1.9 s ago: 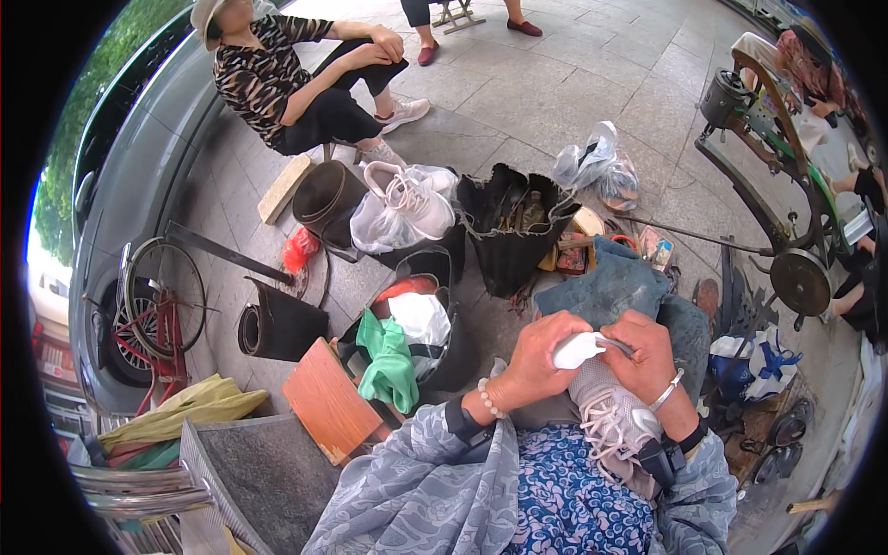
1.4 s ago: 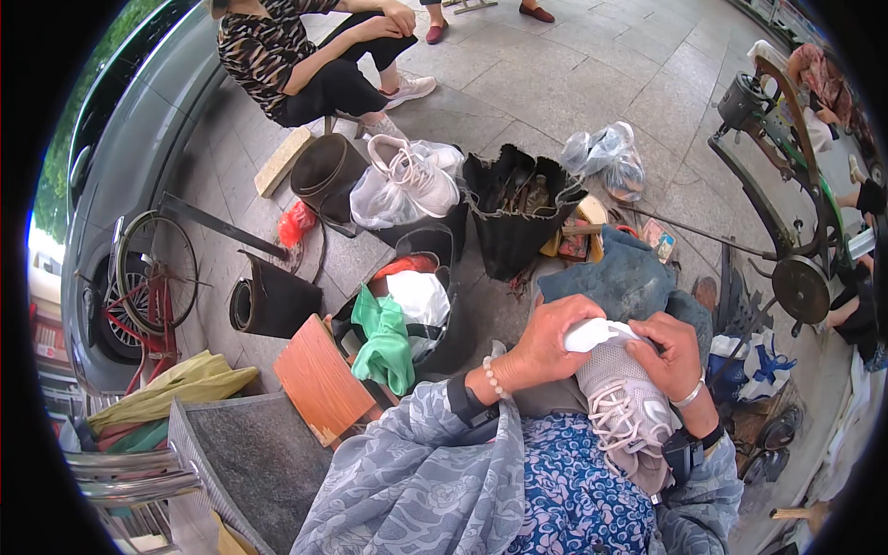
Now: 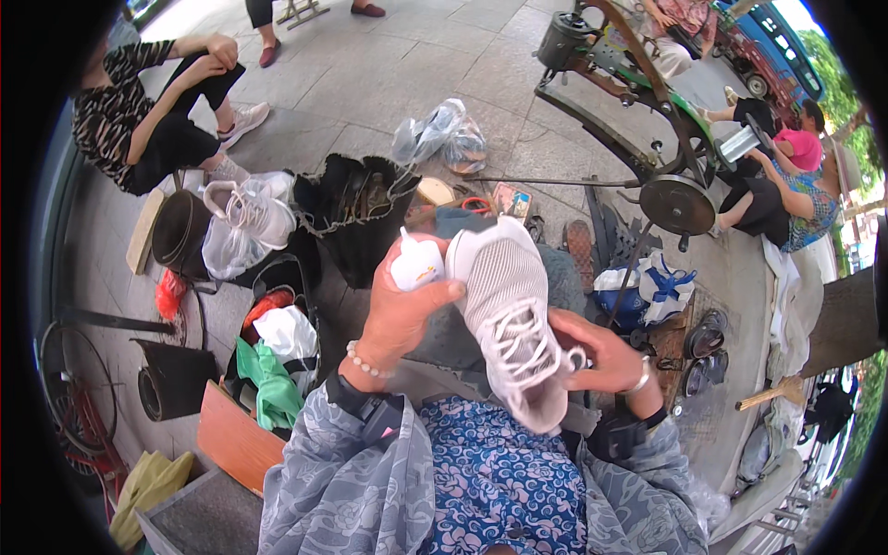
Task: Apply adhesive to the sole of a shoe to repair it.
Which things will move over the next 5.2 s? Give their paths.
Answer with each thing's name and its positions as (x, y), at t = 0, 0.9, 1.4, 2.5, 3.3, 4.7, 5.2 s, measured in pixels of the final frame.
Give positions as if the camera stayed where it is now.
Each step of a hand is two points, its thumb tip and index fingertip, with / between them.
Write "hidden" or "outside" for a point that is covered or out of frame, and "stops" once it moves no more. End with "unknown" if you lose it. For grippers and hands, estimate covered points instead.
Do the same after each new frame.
pale pink sneaker: (513, 323) (510, 326) (501, 325) (493, 326) (490, 328) (495, 326) (522, 322)
small white glue bottle: (416, 264) (411, 263) (408, 264) (394, 254) (388, 256) (391, 265) (411, 269)
left hand: (460, 291)/(441, 245) (426, 279)/(417, 247) (414, 278)/(408, 247) (385, 257)/(398, 232) (378, 259)/(396, 233) (378, 268)/(396, 241) (443, 291)/(438, 263)
right hand: (569, 367)/(556, 312) (474, 272)/(466, 230) (462, 274)/(451, 233) (452, 278)/(443, 242) (447, 279)/(438, 244) (452, 277)/(441, 244) (494, 269)/(473, 232)

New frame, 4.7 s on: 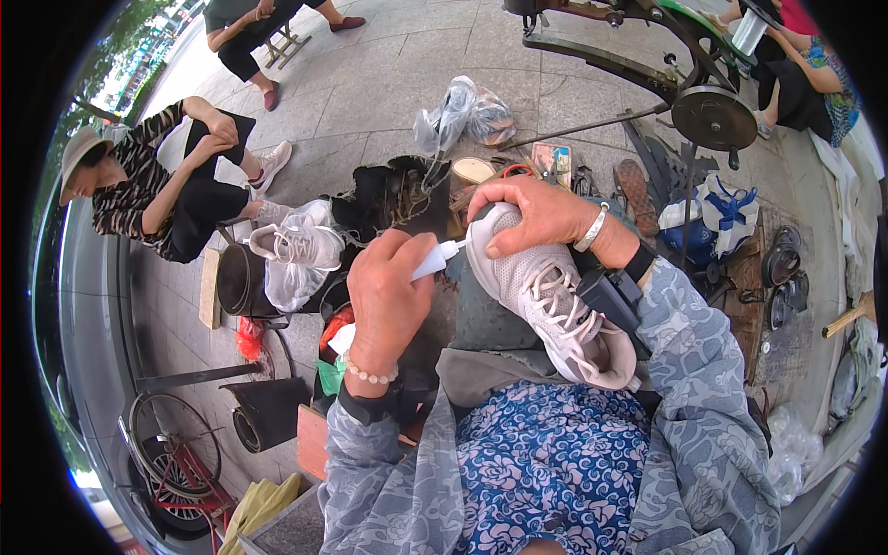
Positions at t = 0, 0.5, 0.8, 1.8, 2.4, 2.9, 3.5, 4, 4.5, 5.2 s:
pale pink sneaker: (549, 297) (571, 289) (585, 293) (589, 300) (598, 300) (596, 302) (590, 308) (589, 310) (588, 306) (576, 306)
small white glue bottle: (429, 261) (449, 259) (496, 272) (499, 281) (492, 285) (496, 292) (483, 288) (474, 287) (472, 284) (459, 278)
left hand: (417, 267)/(426, 237) (487, 273)/(474, 247) (530, 269)/(516, 245) (531, 279)/(521, 255) (536, 286)/(527, 258) (523, 283)/(524, 263) (516, 284)/(515, 256) (515, 283)/(508, 255) (509, 287)/(508, 260) (492, 291)/(494, 260)
right hand: (493, 257)/(475, 226) (527, 240)/(499, 206) (558, 243)/(529, 206) (549, 240)/(526, 205) (561, 244)/(534, 206) (552, 249)/(532, 218) (538, 249)/(518, 212) (540, 251)/(518, 212) (535, 252)/(513, 210) (520, 252)/(498, 210)

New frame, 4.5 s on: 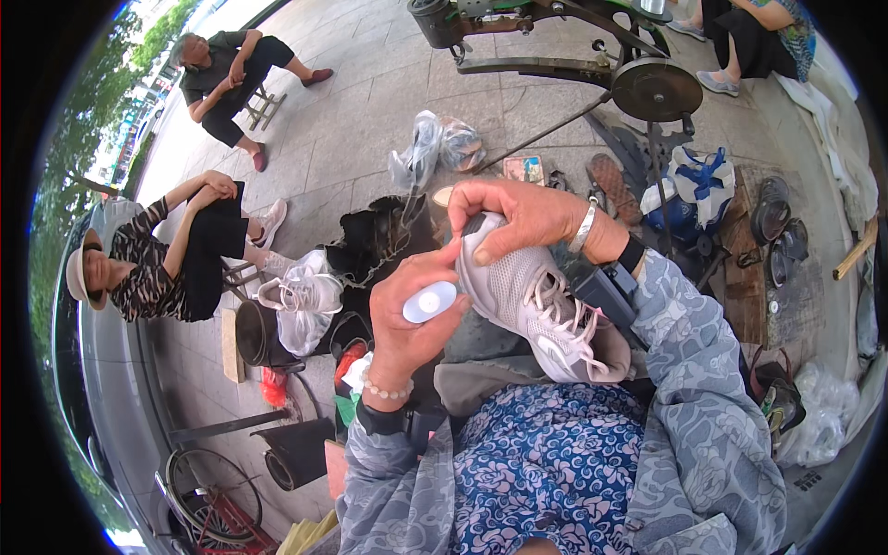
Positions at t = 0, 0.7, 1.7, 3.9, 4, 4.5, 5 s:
small white glue bottle: (429, 302) (420, 299) (418, 292) (428, 284) (428, 285) (434, 282) (441, 294)
left hand: (464, 300)/(455, 276) (454, 306)/(447, 278) (456, 302)/(449, 274) (465, 296)/(459, 274) (465, 295)/(458, 272) (468, 295)/(464, 271) (480, 301)/(474, 282)
right hand: (482, 265)/(458, 231) (470, 267)/(446, 234) (472, 265)/(434, 217) (478, 249)/(460, 219) (477, 246)/(461, 220) (480, 250)/(475, 219) (495, 256)/(489, 221)

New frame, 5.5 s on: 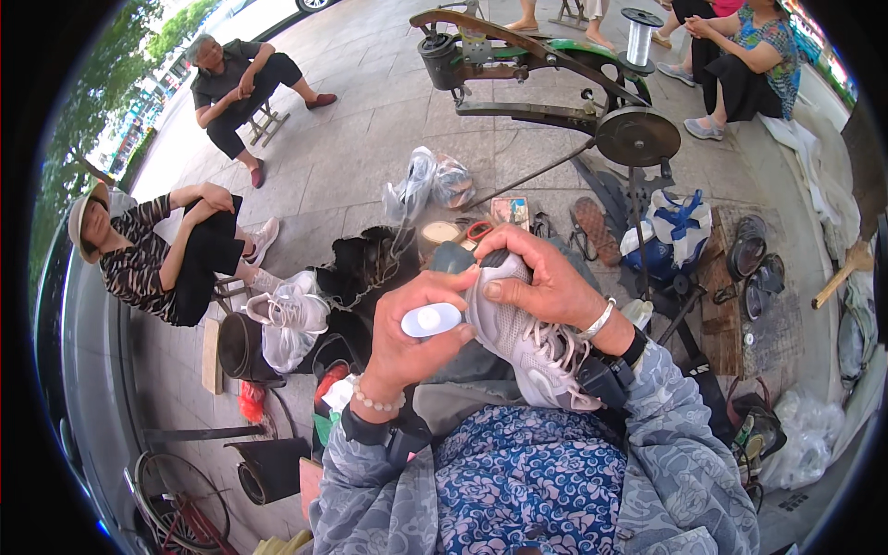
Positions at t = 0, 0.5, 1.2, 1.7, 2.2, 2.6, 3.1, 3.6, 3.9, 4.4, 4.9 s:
pale pink sneaker: (530, 339) (530, 343) (558, 345) (550, 349) (556, 345) (554, 344) (550, 350) stops
small white glue bottle: (430, 321) (432, 327) (456, 329) (445, 344) (449, 340) (446, 339) stops
left hand: (469, 329)/(464, 311) (470, 335)/(464, 311) (495, 342)/(494, 312) (489, 356)/(480, 328) (491, 340)/(479, 316) stops
right hand: (485, 296)/(478, 258) (486, 295)/(485, 258) (519, 304)/(501, 266) (511, 304)/(491, 271) (513, 303)/(500, 274) (511, 303)/(490, 269) (497, 309)/(484, 280) (495, 305)/(478, 276) (497, 308)/(480, 279) (496, 308)/(485, 281) (501, 305)/(490, 279)

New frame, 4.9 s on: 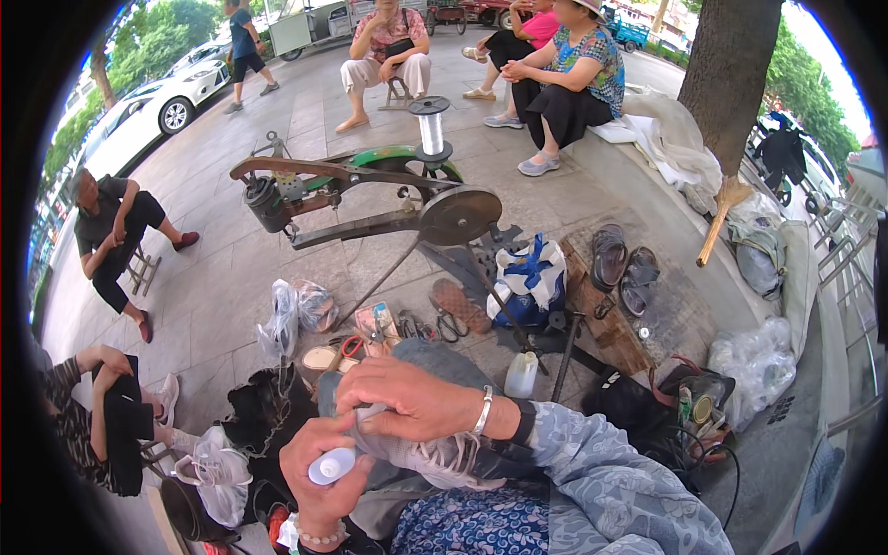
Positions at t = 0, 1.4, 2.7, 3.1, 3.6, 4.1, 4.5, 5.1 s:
small white glue bottle: (332, 466) (348, 459) (346, 461) (344, 461) (356, 456) (368, 443) stops
left hand: (370, 464)/(348, 444) (381, 455)/(364, 437) (381, 455)/(361, 437) (380, 456)/(359, 438) (386, 450)/(369, 433) (391, 442)/(377, 426) stops
right hand: (368, 428)/(349, 411) (376, 426)/(359, 405) (372, 427)/(355, 406) (371, 427)/(353, 408) (380, 421)/(359, 405) (387, 411)/(369, 392) stops

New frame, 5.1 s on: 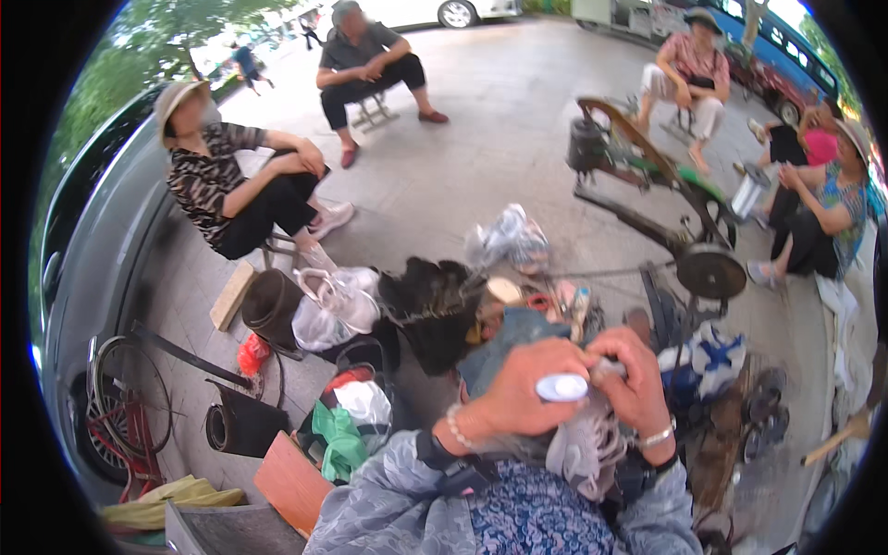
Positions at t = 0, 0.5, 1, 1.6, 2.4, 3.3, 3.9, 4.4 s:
pale pink sneaker: (586, 437) (594, 424) (588, 421) (582, 418) stops
small white glue bottle: (562, 388) (536, 373) (526, 372) (516, 370) stops
left hand: (579, 400)/(583, 379) (561, 395)/(565, 375) (554, 391)/(552, 371) (540, 391)/(540, 364) stops
right hand: (593, 370)/(594, 349) (583, 366)/(585, 343) (573, 364)/(573, 343) (562, 362)/(570, 343) stops

